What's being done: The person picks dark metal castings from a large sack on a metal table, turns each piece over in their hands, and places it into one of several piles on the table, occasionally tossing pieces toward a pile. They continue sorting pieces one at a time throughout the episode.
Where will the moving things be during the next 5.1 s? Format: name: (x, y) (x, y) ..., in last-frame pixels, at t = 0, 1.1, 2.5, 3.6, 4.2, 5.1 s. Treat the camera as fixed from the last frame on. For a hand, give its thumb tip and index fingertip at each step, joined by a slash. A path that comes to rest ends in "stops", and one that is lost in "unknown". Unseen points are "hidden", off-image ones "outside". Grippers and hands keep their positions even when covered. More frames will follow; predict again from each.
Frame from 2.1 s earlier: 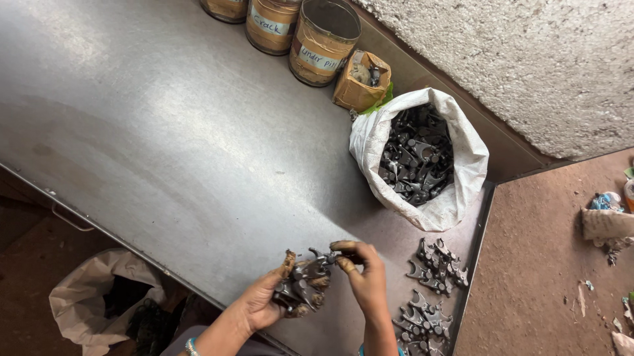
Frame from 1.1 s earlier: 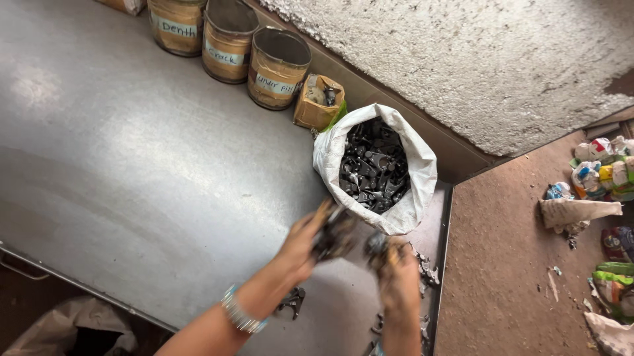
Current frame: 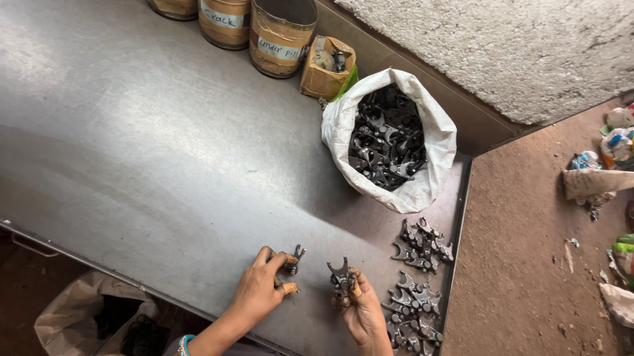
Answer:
dark forked metal casting: (342, 278) (316, 264) (314, 243) hidden hidden hidden
pile of dark forked castings: (413, 314) (413, 314) (413, 314) (413, 314) (403, 319) (401, 323)
left hand: (295, 288)/(291, 261) (283, 256)/(282, 243) (260, 269)/(255, 253) (251, 289)/(243, 260) (276, 304)/(270, 273) (284, 323)/(298, 283)
right hand: (352, 282)/(349, 273) (321, 268)/(329, 247) (311, 237)/(314, 227) (392, 307)/(418, 288) (378, 307)/(403, 276) (345, 332)/(385, 311)

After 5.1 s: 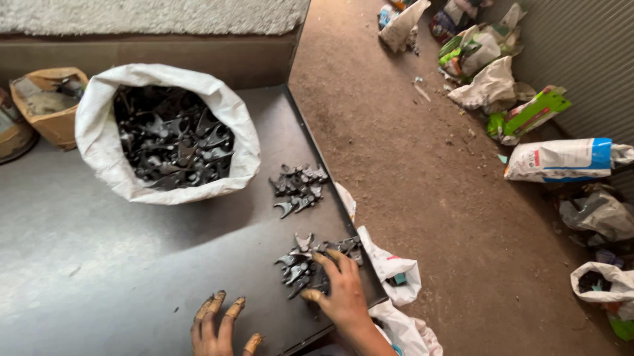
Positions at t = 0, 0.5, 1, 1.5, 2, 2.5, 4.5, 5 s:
pile of dark forked castings: (315, 265) (321, 268) (315, 256) (294, 262) (311, 256) (317, 267) hidden hidden
left hand: (259, 337)/(240, 299) (282, 305)/(290, 231) (288, 283)/(292, 228) (276, 274)/(271, 242) (294, 281)/(285, 239) (272, 290)/(264, 268) unknown
right hand: (304, 297)/(318, 254) (310, 310)/(349, 244) (311, 288)/(320, 234) (288, 268)/(292, 243) (302, 243)/(291, 237) (316, 252)/(291, 241) (332, 255)/(329, 249) (371, 255)/(368, 251)

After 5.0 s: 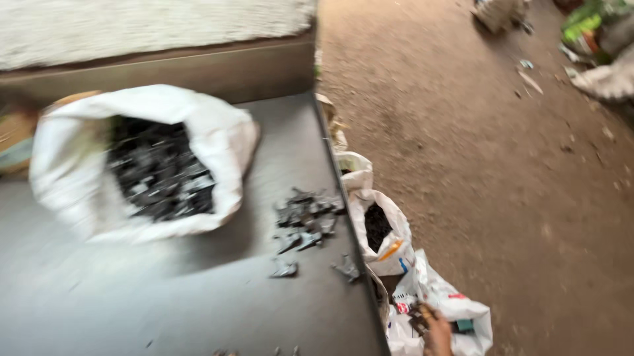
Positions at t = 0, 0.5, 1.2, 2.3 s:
dark forked metal casting: (347, 268) (340, 282) (291, 350) (428, 315)
dark forked metal casting: (284, 269) (284, 269) (289, 282) (428, 313)
dark forked metal casting: hidden (308, 347) (311, 352) (429, 310)
left hand: (257, 344)/(262, 320) (298, 319)/(287, 283) (303, 278)/(297, 269) (200, 334)/(200, 317)
right hand: (419, 294)/(416, 288) (349, 272)/(354, 260) (312, 354)/(316, 333) (444, 291)/(437, 280)

